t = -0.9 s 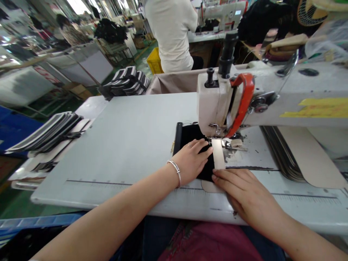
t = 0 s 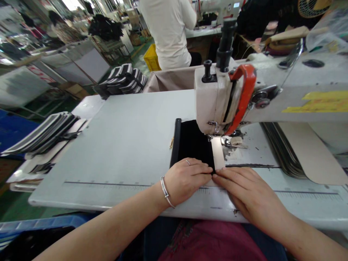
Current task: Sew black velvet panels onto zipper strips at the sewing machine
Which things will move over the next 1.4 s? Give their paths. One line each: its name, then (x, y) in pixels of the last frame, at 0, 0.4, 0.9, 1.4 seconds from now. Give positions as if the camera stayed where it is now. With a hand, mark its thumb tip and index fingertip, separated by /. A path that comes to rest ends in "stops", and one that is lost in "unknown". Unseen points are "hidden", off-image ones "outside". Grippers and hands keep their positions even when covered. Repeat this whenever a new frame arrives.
black velvet panel with zipper and beige backing: (196, 147) (193, 141) (191, 130) (189, 123)
left hand: (209, 180)/(214, 179) (208, 169)/(212, 168) (206, 156)/(210, 156) (204, 143)/(208, 146)
right hand: (230, 189)/(214, 180) (226, 183)/(213, 173) (221, 171)/(212, 161) (217, 162)/(211, 150)

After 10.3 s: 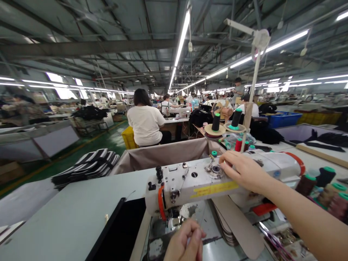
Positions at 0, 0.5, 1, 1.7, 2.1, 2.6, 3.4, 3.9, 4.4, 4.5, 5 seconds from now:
bobbin with black thread: hidden hidden hidden hidden (269, 203) (238, 224) outside outside (182, 260) outside outside
right hand: (221, 163)/(219, 164) (220, 172)/(210, 164) (225, 170)/(209, 162) (271, 234)/(271, 237) (278, 219)/(270, 204) (232, 181)/(226, 175) outside/(163, 251) outside (186, 255)/(178, 257) outside outside

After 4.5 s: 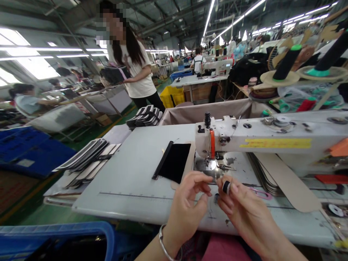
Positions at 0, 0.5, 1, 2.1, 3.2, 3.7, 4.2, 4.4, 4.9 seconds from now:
bobbin with black thread: (226, 187) (217, 192) (220, 195) (215, 194) (215, 196) (223, 201) (238, 197) (271, 187) (222, 196)
pink thread snips: (260, 194) (260, 194) (260, 194) (234, 199) hidden (250, 218) (264, 202) (309, 198) (237, 198)
left hand: (215, 196)/(215, 182) (218, 198)/(224, 188) (221, 200)/(223, 196) (217, 194)/(221, 197) (221, 207)/(218, 195) (227, 207)/(232, 203) (223, 201)/(232, 206) (223, 208)/(219, 184) (225, 202)/(223, 190)
right hand: (232, 185)/(221, 184) (224, 194)/(220, 191) (231, 196)/(227, 200) (229, 205)/(224, 197) unknown

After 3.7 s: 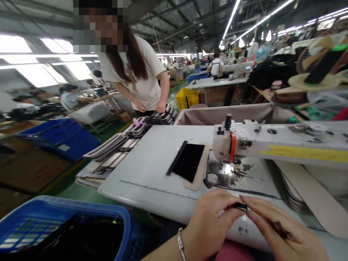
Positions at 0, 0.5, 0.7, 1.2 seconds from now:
bobbin with black thread: (240, 207) (258, 206) (299, 202) (237, 203)
pink thread snips: (276, 227) (293, 214) outside (257, 206)
left hand: (245, 214)/(250, 210) (240, 207)/(250, 214) (238, 216)/(235, 190) (241, 210)/(239, 197)
right hand: (252, 217)/(243, 204) (264, 206)/(253, 201) (293, 203)/(287, 200) (239, 202)/(243, 206)

